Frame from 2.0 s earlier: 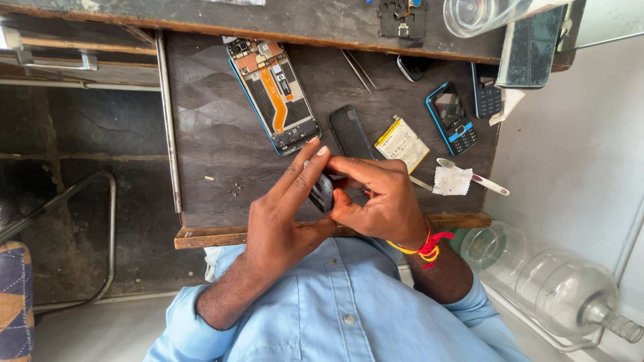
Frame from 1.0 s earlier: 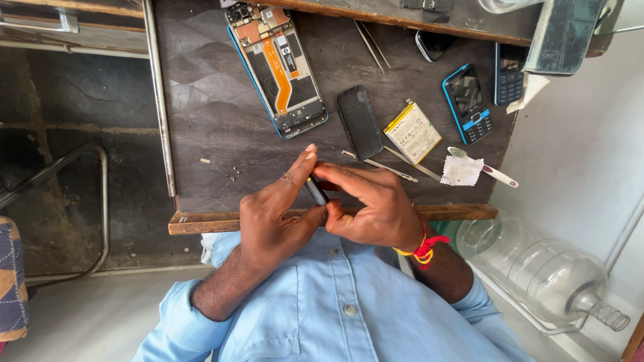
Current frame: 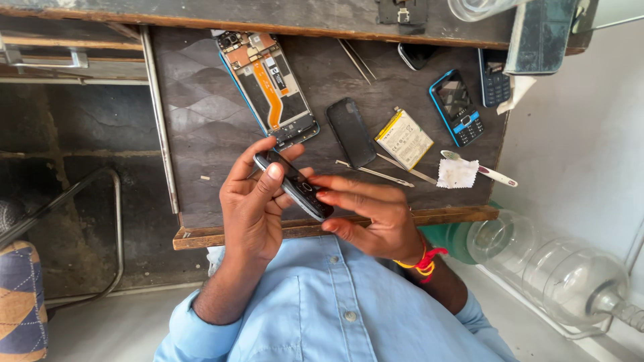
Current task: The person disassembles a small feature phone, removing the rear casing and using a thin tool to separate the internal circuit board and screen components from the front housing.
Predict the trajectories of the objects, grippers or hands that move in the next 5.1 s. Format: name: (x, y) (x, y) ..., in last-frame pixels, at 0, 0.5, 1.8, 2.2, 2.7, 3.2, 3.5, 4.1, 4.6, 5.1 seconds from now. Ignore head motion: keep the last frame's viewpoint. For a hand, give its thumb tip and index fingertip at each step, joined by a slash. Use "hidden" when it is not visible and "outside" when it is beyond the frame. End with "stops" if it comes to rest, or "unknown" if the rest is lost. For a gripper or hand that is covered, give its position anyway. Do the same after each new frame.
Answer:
small feature phone body with screen and circuit board: (294, 186) (311, 201) (306, 201) (315, 241) (321, 270) (327, 267) (329, 265) (339, 263) (334, 258) (334, 256)
thin metal pry tool: (375, 173) (375, 173) (393, 169) (445, 184) (462, 224) (438, 241) (437, 236) (413, 204) (429, 262) (443, 227)
left hand: (273, 168)/(273, 141) (297, 191)/(298, 169) (276, 196)/(311, 170) (303, 232)/(343, 206) (316, 249)/(353, 248) (322, 249)/(355, 245) (323, 250)/(355, 246) (337, 257)/(362, 256) (330, 243)/(357, 240) (331, 237)/(364, 237)
right hand: (325, 229)/(323, 196) (355, 219)/(339, 214) (395, 190)/(396, 179) (439, 204)/(428, 186) (427, 248)/(391, 232) (382, 253)/(378, 241) (383, 247)/(378, 237) (378, 239)/(373, 234) (374, 255)/(374, 245) (402, 246)/(396, 233)

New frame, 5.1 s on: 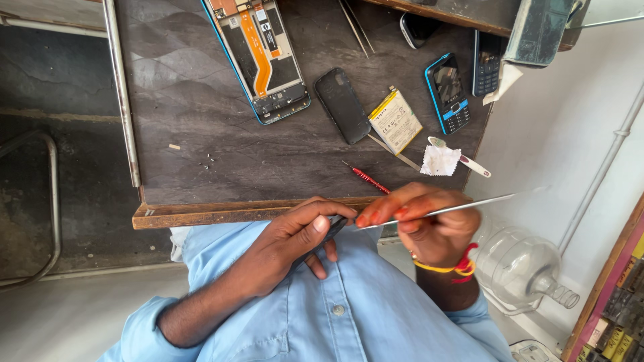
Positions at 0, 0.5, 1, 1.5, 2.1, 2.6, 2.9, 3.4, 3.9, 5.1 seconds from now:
small feature phone body with screen and circuit board: (324, 237) (306, 248) (309, 247) (310, 245) (307, 239) (306, 250) (308, 249) (298, 247) (302, 227) (300, 204)
thin metal pry tool: (448, 209) (436, 191) (414, 202) (397, 188) (403, 232) (382, 216) (380, 219) (384, 268) (382, 226) (312, 241)
left hand: (324, 217)/(354, 217) (319, 219)/(348, 211) (322, 223)/(349, 209) (323, 224)/(347, 214) (311, 206)/(340, 201) (298, 195)/(345, 208) (310, 202)/(345, 213) (316, 203)/(338, 201) (313, 193)/(321, 184) (307, 162)/(325, 149)
right hand: (407, 229)/(400, 215) (403, 217)/(387, 210) (365, 217)/(360, 202) (360, 208)/(357, 202) (357, 246)/(351, 234) (339, 242)/(335, 227) (339, 245)/(334, 230) (341, 258)/(335, 246) (359, 237)/(351, 233) (324, 207)/(309, 208)

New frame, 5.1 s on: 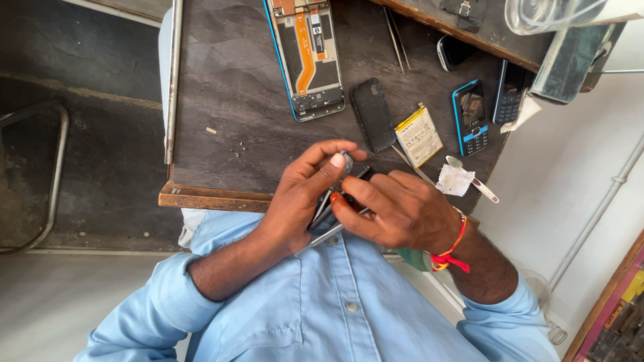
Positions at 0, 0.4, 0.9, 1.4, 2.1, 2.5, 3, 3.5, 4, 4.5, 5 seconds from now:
small feature phone body with screen and circuit board: (327, 196) (326, 183) (315, 165) (335, 197) (355, 206) (353, 204) (351, 204) (347, 207) (347, 203) (341, 199) (345, 205)
black phone front housing with keypad: (347, 204) (371, 205) (366, 188) (319, 172) stops
thin metal pry tool: (337, 230) (390, 214) (362, 181) (387, 183) (438, 187) (431, 183) (437, 175) (424, 173) (416, 164) (417, 161) (419, 158)
left hand: (340, 156)/(356, 148) (319, 139)/(351, 133) (299, 130)/(326, 111) (340, 184)/(347, 145) (368, 208)/(370, 168) (368, 206)/(371, 166) (363, 206)/(367, 166) (358, 201)/(361, 156) (365, 200)/(363, 150) (359, 201)/(364, 170) (358, 209)/(367, 175)
right hand: (351, 201)/(338, 199) (373, 205)/(389, 171) (349, 211)/(367, 167) (365, 177)/(363, 168) (392, 186)/(394, 177) (385, 183)/(392, 178) (386, 186)/(390, 174) (377, 195)/(382, 174) (370, 194)/(377, 171) (373, 183)/(376, 174) (372, 195)/(380, 185)

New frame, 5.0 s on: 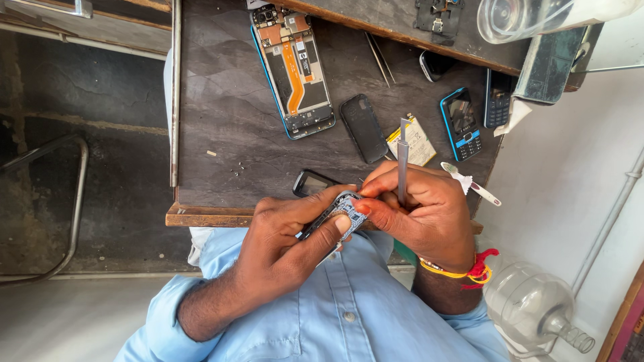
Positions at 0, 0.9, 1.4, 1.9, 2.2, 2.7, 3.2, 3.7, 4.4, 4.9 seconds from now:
small feature phone body with screen and circuit board: (335, 219) (317, 158) (326, 176) (332, 188) (331, 192) (333, 192) (336, 175) (325, 167) (334, 157) (336, 161)
thin metal pry tool: (402, 169) (383, 146) (368, 165) (378, 181) (377, 191) (384, 191) (385, 180) (379, 173) (389, 167) (374, 171)
left hand: (346, 222)/(354, 189) (293, 163)/(278, 119) (310, 174)/(294, 133) (312, 195)/(305, 154) (300, 186)/(309, 160) (298, 181)/(309, 158) (344, 189)/(334, 141) (334, 178)/(319, 121) (328, 188)/(320, 138) (327, 188)/(314, 140)
right hand: (362, 207)/(368, 197) (338, 186)/(344, 154) (334, 208)/(333, 178) (333, 218)/(334, 188) (332, 220)/(338, 188) (331, 224)/(336, 197) (335, 211)/(334, 190) (352, 208)/(332, 188) (366, 196)/(353, 159) (361, 199)/(352, 164)

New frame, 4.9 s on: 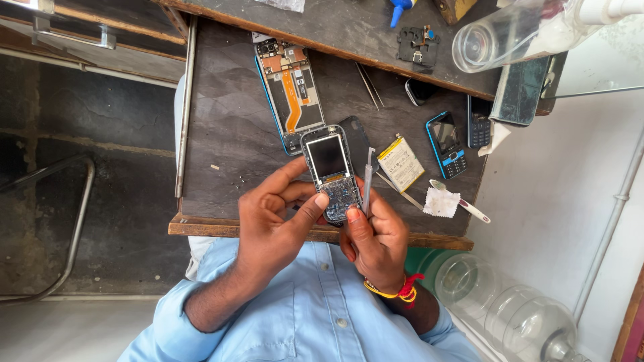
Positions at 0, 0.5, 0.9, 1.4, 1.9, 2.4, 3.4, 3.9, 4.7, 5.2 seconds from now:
small feature phone body with screen and circuit board: (332, 175) (324, 170) (326, 172) (324, 171) (319, 175) (317, 174) (313, 176) (291, 162) (306, 170) (312, 171)
thin metal pry tool: (367, 185) (376, 191) (381, 178) (383, 173) (379, 169) (363, 171) (361, 153) (425, 160) (408, 175) (416, 174)
left hand: (324, 198)/(312, 155) (325, 201)/(323, 189) (329, 203)/(325, 195) (328, 203)/(328, 186) (327, 202)/(330, 183) (325, 198)/(326, 182) (295, 171)/(311, 143) (233, 131)/(304, 123) (254, 134)/(326, 132) (256, 140)/(332, 135)
right hand: (355, 210)/(347, 179) (343, 202)/(363, 176) (340, 206)/(356, 177) (341, 203)/(355, 183) (341, 203)/(358, 174) (337, 201)/(351, 184) (335, 192)/(338, 173) (424, 177)/(394, 179) (373, 182)/(389, 171) (382, 180)/(398, 168)

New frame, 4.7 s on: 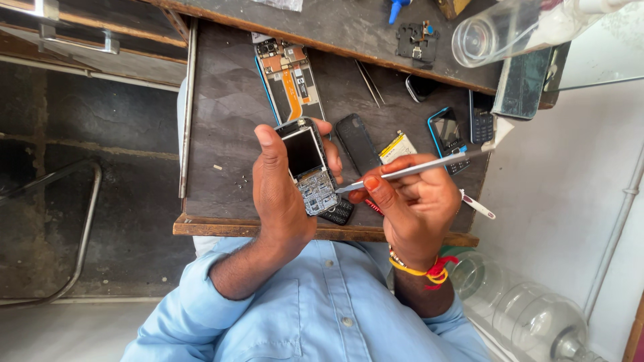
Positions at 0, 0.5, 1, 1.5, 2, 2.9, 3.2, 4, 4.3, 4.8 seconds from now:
small feature phone body with screen and circuit board: (307, 167) (313, 168) (316, 171) (319, 173) (323, 176) (326, 178) (323, 176) (328, 184) (327, 182) (323, 179)
thin metal pry tool: (408, 171) (416, 169) (409, 158) (425, 178) (413, 165) (399, 192) (393, 191) (408, 187) (411, 187) (403, 181)
left hand: (255, 132)/(326, 130) (258, 138)/(332, 133) (265, 134)/(338, 137) (269, 135)/(341, 141) (272, 129)/(348, 140) (272, 142)/(346, 149) (269, 138)/(341, 146) (274, 146)/(349, 158) (269, 149)/(347, 158) (268, 146)/(338, 150)
right hand: (374, 179)/(389, 167) (382, 176)/(398, 164) (378, 174)/(389, 157) (378, 189)/(395, 176) (387, 178)/(391, 166) (360, 206)/(376, 190) (355, 203)/(373, 187) (365, 196)/(381, 187) (361, 194)/(384, 182) (379, 190)/(390, 183)

